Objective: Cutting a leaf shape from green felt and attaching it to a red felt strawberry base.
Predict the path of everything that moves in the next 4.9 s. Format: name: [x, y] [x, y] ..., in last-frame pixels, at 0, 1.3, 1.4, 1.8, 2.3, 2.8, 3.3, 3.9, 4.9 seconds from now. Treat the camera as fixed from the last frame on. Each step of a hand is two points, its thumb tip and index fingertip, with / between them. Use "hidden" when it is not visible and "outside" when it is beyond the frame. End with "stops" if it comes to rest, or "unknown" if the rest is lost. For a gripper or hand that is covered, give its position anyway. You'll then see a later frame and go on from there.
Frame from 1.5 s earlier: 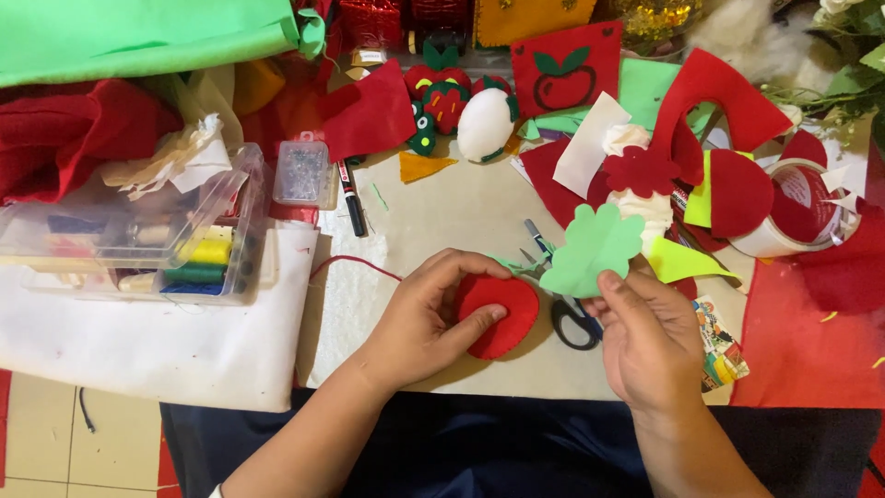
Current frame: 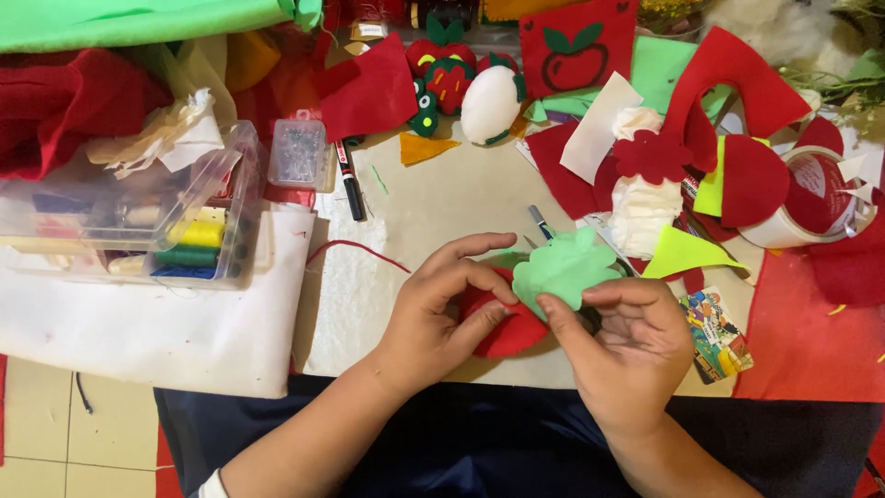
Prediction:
light green scalloped felt leaf: [564, 271] [556, 263] [559, 266] [557, 276] [526, 253] [525, 270] [520, 326] [525, 302] [575, 268]
red felt strawberry base: [503, 320] [511, 315] [513, 316] [507, 324] [500, 320] [514, 338] [511, 356] [514, 326] [518, 316]
left hand: [508, 302]/[510, 299] [503, 299]/[489, 254] [513, 307]/[496, 257] [509, 300]/[497, 296] [493, 286]/[466, 291] [493, 291]/[501, 278] [494, 308]/[504, 305] [516, 329]/[505, 261] [515, 315]/[530, 288]
right hand: [543, 304]/[585, 298] [551, 298]/[586, 273] [549, 302]/[594, 274] [543, 313]/[601, 278] [546, 319]/[599, 266] [542, 315]/[545, 251] [571, 315]/[549, 307] [545, 310]/[588, 274] [563, 286]/[572, 259]

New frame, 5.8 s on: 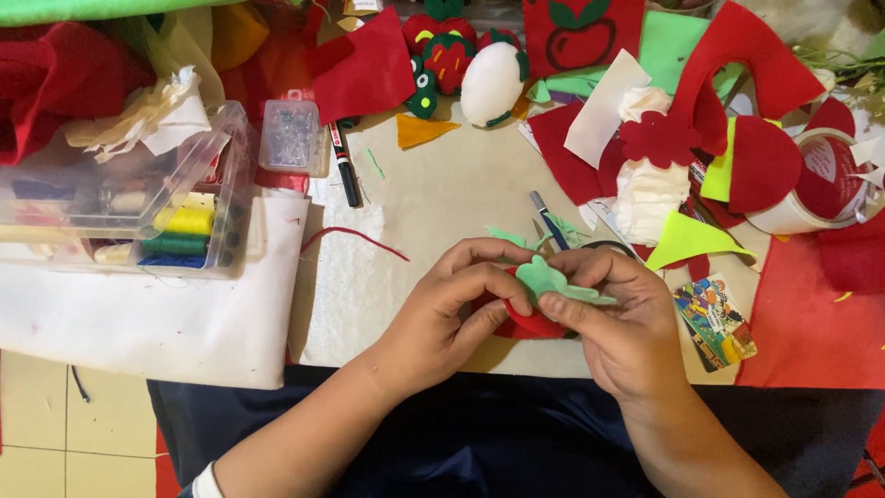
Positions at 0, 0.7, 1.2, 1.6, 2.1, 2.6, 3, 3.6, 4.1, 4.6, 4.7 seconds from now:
light green scalloped felt leaf: [557, 284] [567, 288] [561, 260] [558, 261] [536, 247] [540, 250] [534, 244] [525, 305] [520, 289] [526, 282] [534, 289]
red felt strawberry base: [527, 313] [536, 311] [525, 305] [521, 309] [505, 297] [503, 304] [509, 314] [517, 349] [517, 319] [513, 306] [507, 302]
left hand: [509, 301]/[525, 310] [519, 304]/[533, 313] [507, 297]/[519, 298] [516, 295]/[498, 238] [494, 277]/[472, 246] [495, 276]/[482, 240] [500, 279]/[501, 270] [500, 289]/[522, 279] [513, 300]/[505, 255] [535, 326]/[514, 228] [529, 318]/[514, 235]
right hand: [544, 306]/[571, 298] [541, 299]/[589, 288] [537, 291]/[588, 261] [540, 293]/[584, 256] [537, 304]/[586, 262] [534, 302]/[575, 269] [539, 303]/[574, 252] [556, 298]/[538, 278] [531, 311]/[573, 296] [540, 293]/[554, 260] [569, 278]/[561, 259]

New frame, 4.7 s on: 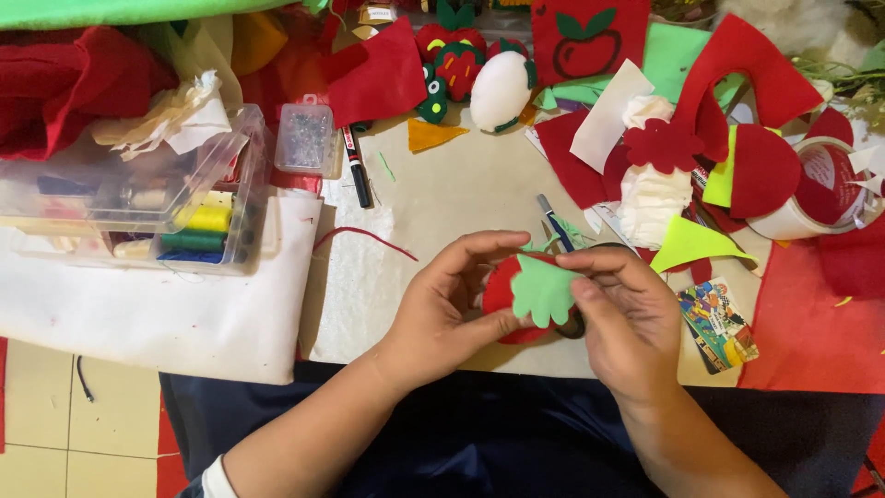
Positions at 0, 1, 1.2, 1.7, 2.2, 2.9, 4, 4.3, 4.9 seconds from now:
light green scalloped felt leaf: [542, 289] [572, 252] [572, 255] [583, 262] [573, 267] [530, 301] [530, 278] [537, 271] [529, 265]
red felt strawberry base: [516, 300] [514, 286] [516, 290] [519, 293] [518, 309] [524, 330] [530, 298] [535, 291] [520, 283]
left hand: [537, 316]/[523, 235] [539, 321]/[512, 235] [543, 326]/[521, 239] [549, 329]/[527, 248] [531, 300]/[521, 244] [493, 265]/[526, 259] [505, 287]/[515, 238] [472, 241]/[449, 203] [519, 310]/[512, 232]
right hand: [576, 278]/[568, 260] [567, 272]/[583, 257] [561, 277]/[591, 257] [573, 284]/[607, 255] [566, 291]/[591, 245] [565, 299]/[538, 283] [539, 302]/[544, 263] [544, 298]/[553, 250] [535, 302]/[553, 242]

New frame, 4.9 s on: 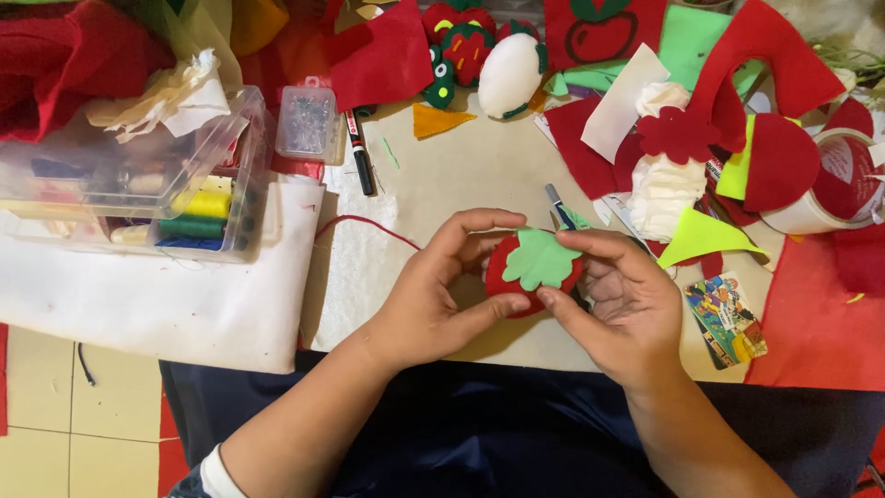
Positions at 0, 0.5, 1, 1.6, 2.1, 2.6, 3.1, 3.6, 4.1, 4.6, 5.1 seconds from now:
light green scalloped felt leaf: [539, 259] [542, 268] [540, 269] [575, 245] [573, 260] [580, 275] [600, 304] [543, 274] [553, 275] [542, 257] [548, 251]
red felt strawberry base: [530, 277] [530, 284] [520, 287] [540, 289] [536, 298] [544, 300] [526, 294] [519, 309] [519, 316] [516, 306] [523, 307]
left hand: [529, 304]/[523, 224] [525, 294]/[537, 241] [525, 297]/[534, 232] [530, 288]/[544, 252] [524, 291]/[530, 294] [528, 293]/[534, 295] [511, 272]/[515, 263] [509, 276]/[513, 264] [488, 273]/[519, 269] [513, 278]/[510, 265] [518, 276]/[514, 269]
right hand: [544, 296]/[564, 235] [551, 288]/[571, 244] [560, 291]/[564, 248] [582, 266]/[594, 261] [552, 293]/[589, 237] [545, 291]/[588, 247] [612, 298]/[628, 297] [558, 282]/[573, 280] [577, 296]/[575, 306] [559, 302]/[585, 256] [540, 293]/[563, 279]

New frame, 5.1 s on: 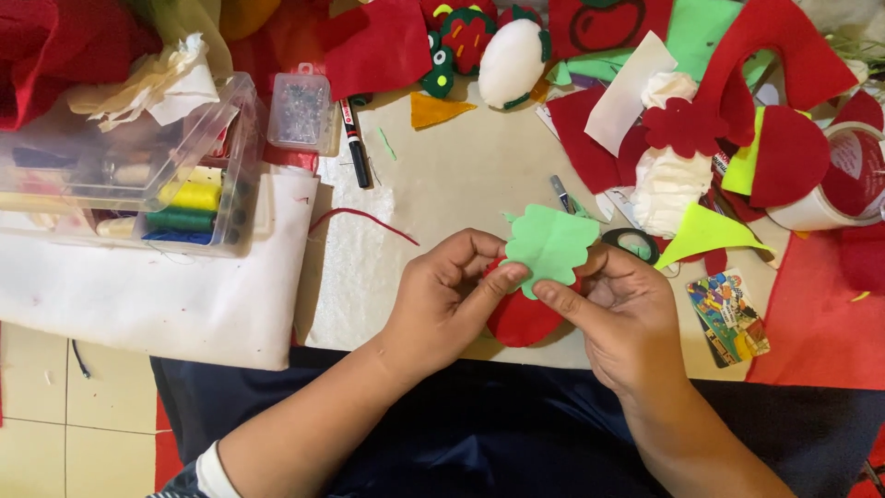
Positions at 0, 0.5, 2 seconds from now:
light green scalloped felt leaf: [550, 248] [547, 248] [529, 260]
red felt strawberry base: [524, 306] [524, 312] [503, 315]
left hand: [519, 273]/[515, 266] [518, 271]/[511, 272] [513, 284]/[492, 287]
right hand: [541, 291]/[566, 276] [534, 300]/[575, 256] [586, 288]/[608, 261]

